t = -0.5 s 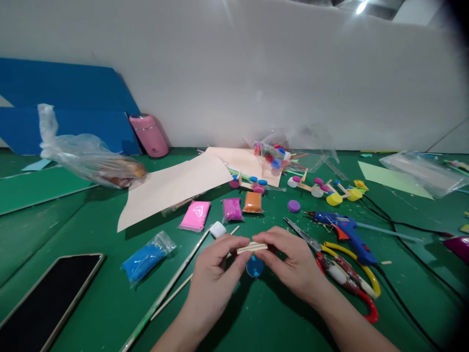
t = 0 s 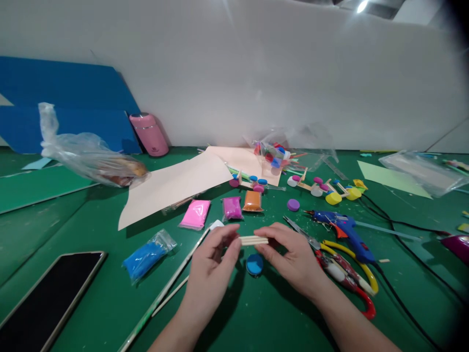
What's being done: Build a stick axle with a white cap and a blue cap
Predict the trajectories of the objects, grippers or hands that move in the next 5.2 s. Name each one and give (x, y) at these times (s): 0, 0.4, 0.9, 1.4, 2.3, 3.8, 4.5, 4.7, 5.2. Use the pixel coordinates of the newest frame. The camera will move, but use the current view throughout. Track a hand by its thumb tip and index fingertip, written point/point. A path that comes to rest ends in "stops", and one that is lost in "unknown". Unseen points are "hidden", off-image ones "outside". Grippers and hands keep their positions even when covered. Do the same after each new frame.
bundle of short wooden sticks: (253, 241) (264, 288) (263, 290) (263, 289) (263, 289) (258, 284) (255, 269) (256, 272) (258, 275)
single wooden stick: hidden (223, 260) (223, 260) (223, 260) (223, 260) (246, 240) (237, 233) (236, 234) (242, 241)
left hand: (238, 240)/(242, 230) (220, 245)/(223, 256) (237, 238)/(241, 244) (219, 230)/(224, 220) (222, 273)/(225, 269) (243, 246)/(247, 247) (234, 241)/(237, 241) (233, 240)/(235, 242) (238, 247)/(241, 248)
right hand: (260, 245)/(253, 235) (272, 292)/(263, 286) (273, 293)/(263, 285) (280, 289)/(271, 270) (319, 268)/(311, 251) (263, 290)/(253, 281) (261, 273)/(250, 264) (264, 276)/(252, 264) (275, 260)/(267, 258)

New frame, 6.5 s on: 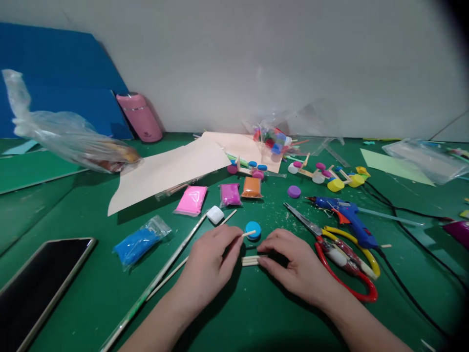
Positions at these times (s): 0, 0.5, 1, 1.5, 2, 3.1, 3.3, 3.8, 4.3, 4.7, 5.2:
bundle of short wooden sticks: (254, 260) (255, 261) (255, 262) (254, 262) (254, 260) (256, 261) (257, 263) (258, 264) (265, 248) (275, 230) (279, 224)
single wooden stick: (245, 235) (243, 233) (244, 233) (243, 233) (243, 233) (242, 233) (240, 234) (235, 243) (235, 251) (220, 263) (220, 263)
left hand: (241, 241)/(248, 240) (240, 239)/(245, 239) (240, 240)/(246, 240) (240, 239)/(246, 239) (240, 240)/(246, 240) (240, 240)/(245, 240) (237, 239)/(241, 243) (232, 244)/(232, 253) (230, 240)/(240, 230) (216, 223)/(219, 218) (221, 218)/(213, 203)
right hand: (264, 260)/(259, 255) (262, 264)/(258, 262) (261, 264)/(259, 263) (261, 263)/(258, 264) (261, 263)/(256, 260) (262, 266)/(258, 262) (262, 265)/(260, 263) (260, 268)/(262, 267) (268, 252)/(267, 255) (277, 233)/(275, 234) (283, 226)/(278, 229)

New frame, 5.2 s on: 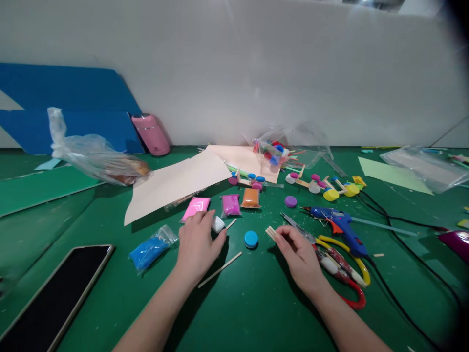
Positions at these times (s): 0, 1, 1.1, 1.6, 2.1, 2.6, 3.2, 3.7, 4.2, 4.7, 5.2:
bundle of short wooden sticks: (273, 235) (268, 240) (263, 240) (254, 247) (259, 249) (257, 259) stops
single wooden stick: (221, 270) (221, 243) (216, 244) (218, 241) (221, 237) stops
white cap: (218, 224) hidden hidden hidden hidden (238, 259) (236, 260) (239, 263) stops
left hand: (222, 228)/(216, 214) (220, 261)/(229, 249) (217, 258)/(226, 246) (221, 250)/(224, 234) (238, 272)/(251, 248) (238, 262)/(253, 256) (240, 265)/(247, 257) (241, 266)/(249, 257) (241, 267)/(248, 258) (239, 269)/(240, 261) (239, 266)/(247, 260)
right hand: (277, 237)/(273, 239) (272, 239)/(268, 242) (268, 240)/(263, 245) (259, 244)/(256, 250) (264, 246)/(260, 251) (261, 255)/(255, 259) (259, 260)/(260, 266) (260, 255)/(257, 262) stops

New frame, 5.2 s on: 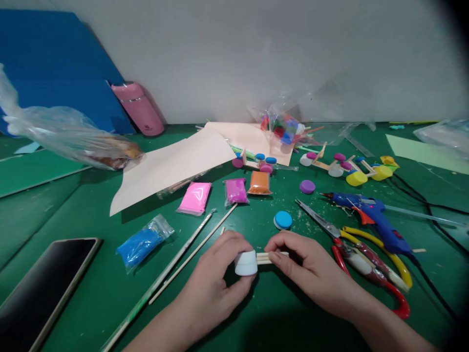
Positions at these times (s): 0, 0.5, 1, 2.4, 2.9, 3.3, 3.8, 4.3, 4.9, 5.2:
white cap: (245, 263) (246, 258) (244, 260) (242, 257) (241, 256) (239, 251) (238, 251) (235, 244) stops
blue hot glue gun: (369, 209) (369, 209) (369, 209) (369, 209) (369, 209) (369, 209) (369, 209) (376, 203) (339, 242) (336, 249)
left hand: (248, 265)/(258, 260) (246, 266)/(257, 252) (245, 266)/(256, 253) (243, 263)/(253, 256) (243, 262)/(252, 252) (237, 259)/(251, 244) (239, 258)/(250, 244) (237, 252)/(244, 233) (239, 259)/(245, 240) (239, 258)/(242, 241)
right hand: (272, 253)/(268, 261) (275, 251)/(270, 259) (271, 256)/(266, 262) (269, 254)/(263, 257) (270, 263)/(265, 255) (270, 265)/(269, 260) (377, 225)/(380, 219) (383, 223)/(381, 219) (352, 284)/(343, 274) (349, 296)/(327, 269)

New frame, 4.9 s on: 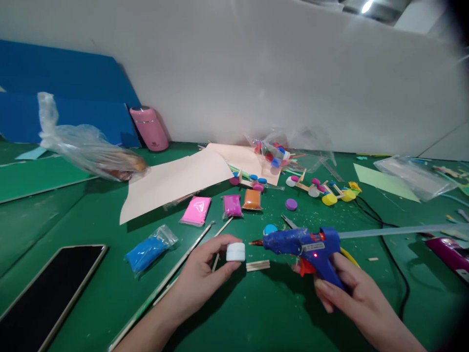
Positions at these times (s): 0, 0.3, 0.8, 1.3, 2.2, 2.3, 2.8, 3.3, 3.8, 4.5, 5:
right hand: (317, 277)/(313, 273) (315, 286)/(302, 268) (314, 288)/(300, 271) (313, 287)/(305, 282) (313, 285)/(302, 280) (312, 283)/(301, 279) (313, 289)/(301, 279) (313, 285)/(304, 282) (313, 291)/(304, 285) stops

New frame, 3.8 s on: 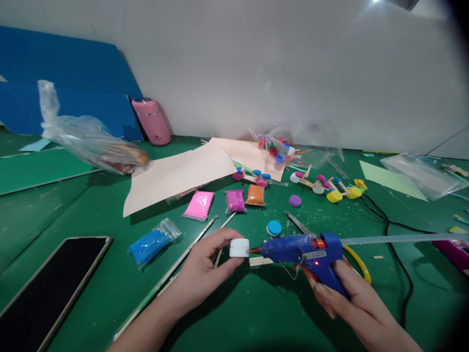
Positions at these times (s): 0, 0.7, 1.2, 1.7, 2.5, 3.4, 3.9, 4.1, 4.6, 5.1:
blue hot glue gun: (311, 252) (312, 250) (312, 250) (310, 237) (319, 238) (327, 230) (331, 233) (332, 233) (331, 234) (333, 220)
left hand: (242, 259)/(246, 246) (243, 258)/(246, 244) (243, 258)/(245, 245) (240, 256)/(244, 247) (242, 257)/(247, 254) (239, 256)/(246, 251) (240, 261)/(246, 250) (242, 263)/(247, 248) (250, 261)/(257, 244) (243, 258)/(249, 253)
right hand: (317, 287)/(307, 281) (317, 282)/(309, 282) (318, 284)/(310, 282) (314, 262)/(308, 260) (326, 264)/(313, 258) (332, 252)/(331, 253) (334, 256)/(332, 255) (335, 256)/(333, 256) (332, 257)/(333, 257) (338, 232)/(335, 231)

